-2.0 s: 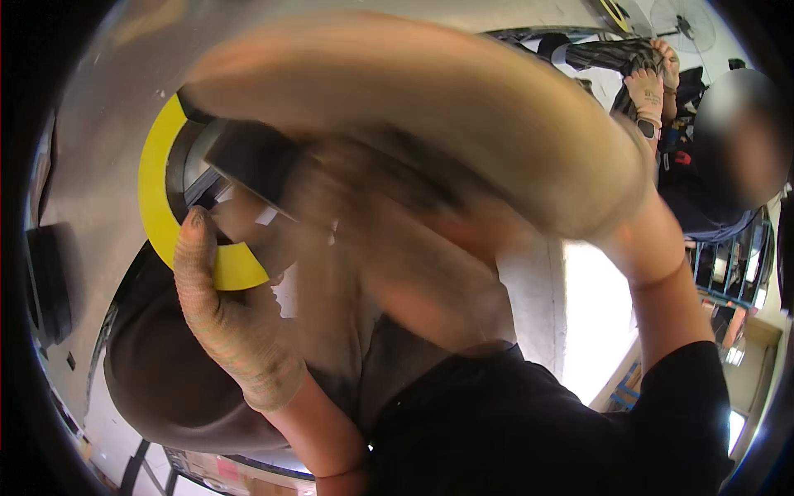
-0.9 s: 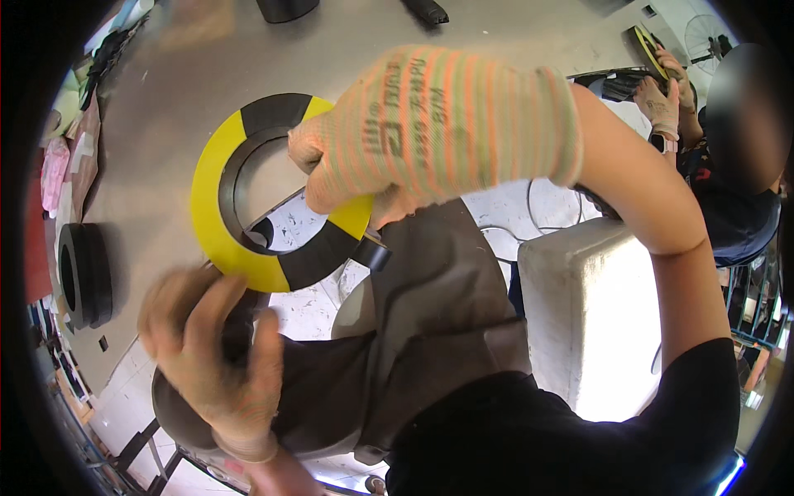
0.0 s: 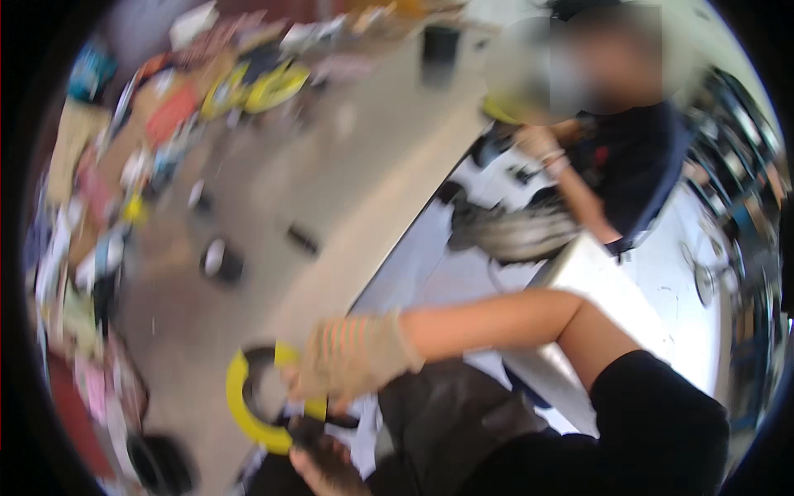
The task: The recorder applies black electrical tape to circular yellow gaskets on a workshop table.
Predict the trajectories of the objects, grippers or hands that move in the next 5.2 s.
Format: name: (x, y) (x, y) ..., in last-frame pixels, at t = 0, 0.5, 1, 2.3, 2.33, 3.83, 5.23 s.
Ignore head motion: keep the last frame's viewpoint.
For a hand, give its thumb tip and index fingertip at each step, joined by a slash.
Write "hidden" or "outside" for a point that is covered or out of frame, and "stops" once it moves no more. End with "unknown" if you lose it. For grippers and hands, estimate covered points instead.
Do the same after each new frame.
yellow ring gasket with black tape: (275, 397) (277, 387) (282, 394) (291, 406) stops
black electrical tape roll: (308, 433) (328, 429) (345, 425) (289, 421) (288, 423) (373, 440) (370, 436)
left hand: (293, 455)/(310, 432) (270, 426)/(291, 401) (282, 426)/(299, 403) (285, 436)/(296, 406) (284, 436)/(295, 406) (280, 433)/(297, 429) (281, 438)/(301, 429)
right hand: (340, 409)/(306, 396) (354, 422)/(339, 392) (347, 442)/(342, 420) (317, 416)/(315, 425) (310, 416)/(309, 428) (378, 445)/(377, 439) (372, 452)/(379, 446)

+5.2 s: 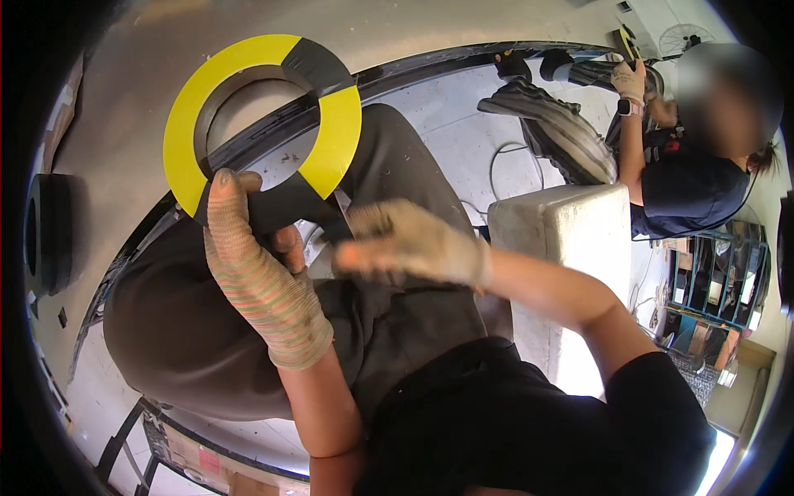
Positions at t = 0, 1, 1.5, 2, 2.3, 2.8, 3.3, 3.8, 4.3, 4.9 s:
yellow ring gasket with black tape: (262, 133) (252, 154) (252, 148) (251, 157) (249, 160) (240, 153) (234, 182) (231, 155) (228, 153) (243, 158)
black electrical tape roll: (342, 238) (264, 157) (294, 164) (265, 160) (260, 163) (333, 222) (252, 179) (247, 155) (217, 156) (269, 162)
left hand: (213, 185)/(250, 184) (216, 205)/(236, 185) (200, 197)/(239, 200) (205, 206)/(240, 203) (199, 204)/(232, 198) (190, 190)/(228, 195) (179, 282)/(210, 206) (201, 229)/(223, 180) (196, 212)/(218, 178) (209, 219)/(240, 210)
right hand: (342, 262)/(341, 260) (408, 96)/(318, 137) (310, 223)/(300, 200) (303, 177)/(267, 141) (415, 83)/(343, 136) (333, 244)/(323, 235) (273, 235)/(249, 200) (297, 211)/(271, 201) (201, 115)/(196, 162) (271, 200)/(243, 176)

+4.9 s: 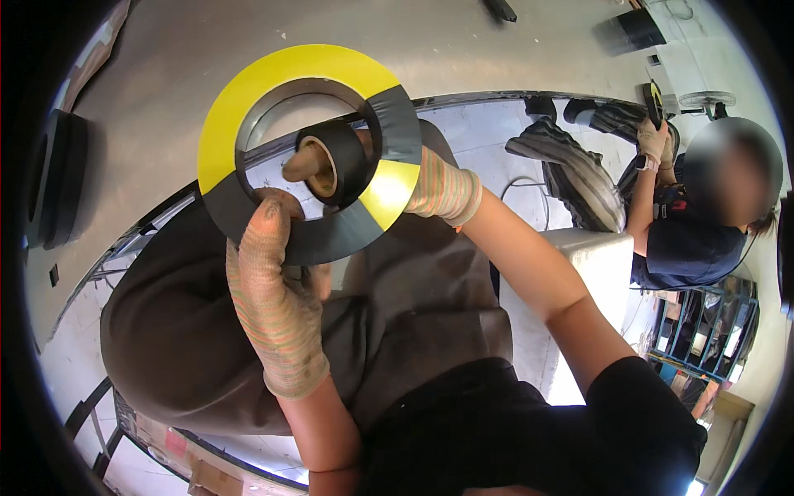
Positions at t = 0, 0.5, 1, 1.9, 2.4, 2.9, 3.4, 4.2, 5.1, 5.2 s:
yellow ring gasket with black tape: (309, 153) (305, 162) (315, 156) (281, 134) (298, 155) (292, 162) (267, 150) (285, 157) (290, 150) (297, 149)
black electrical tape roll: (330, 162) (315, 174) (346, 189) (392, 213) (317, 165) (304, 175) (394, 308) (310, 189) (327, 187) (319, 164)
left hand: (260, 208)/(291, 205) (249, 216)/(280, 200) (244, 187)/(281, 203) (223, 182)/(248, 193) (197, 249)/(240, 179) (247, 219)/(252, 184) (191, 184)/(236, 188) (216, 187)/(253, 193) (216, 189)/(263, 196) (221, 185)/(267, 191)
right hand: (327, 202)/(296, 169) (450, 167)/(392, 192) (367, 239)/(347, 227) (403, 294)/(380, 292) (331, 224)/(295, 178) (463, 199)/(412, 206) (407, 334)/(374, 330) (330, 256)/(319, 220) (345, 239)/(333, 228) (340, 212)/(319, 182)

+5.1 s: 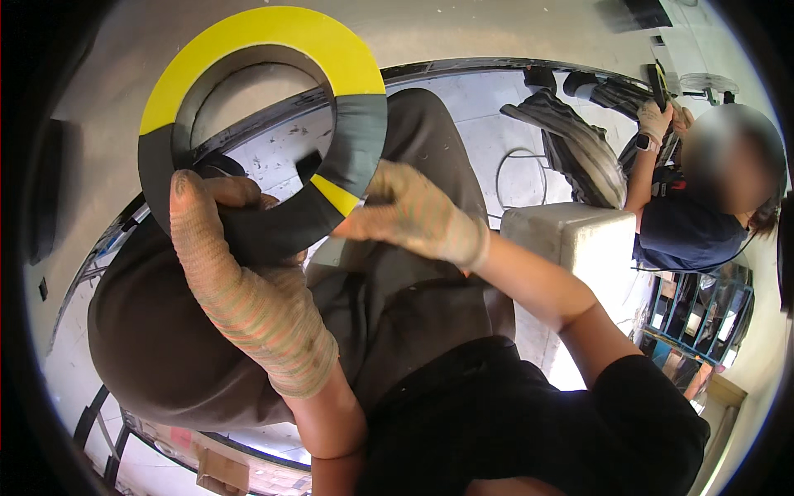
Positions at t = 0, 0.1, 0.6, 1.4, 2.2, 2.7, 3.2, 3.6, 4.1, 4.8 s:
yellow ring gasket with black tape: (262, 131) (270, 129) (255, 140) (255, 125) (255, 118) (212, 129) (274, 126) (270, 130) (282, 121) (267, 142)
black electrical tape roll: (311, 169) (301, 144) (261, 151) (344, 217) (264, 133) (214, 143) (291, 141) (387, 218) (438, 308) (286, 157)
left hand: (175, 190)/(235, 189) (180, 185)/(238, 183) (176, 196)/(210, 163) (166, 172)/(218, 183) (199, 195)/(242, 141) (185, 191)/(224, 178) (206, 181)/(251, 188) (209, 177)/(254, 197) (214, 172)/(262, 184) (194, 225)/(220, 169)
right hand: (335, 228)/(321, 214) (326, 199)/(302, 164) (294, 206)/(257, 159) (343, 259)/(345, 245) (370, 197)/(327, 163) (369, 265)/(234, 197) (303, 205)/(286, 145) (376, 261)/(372, 217) (450, 354)/(455, 333) (310, 213)/(290, 155)

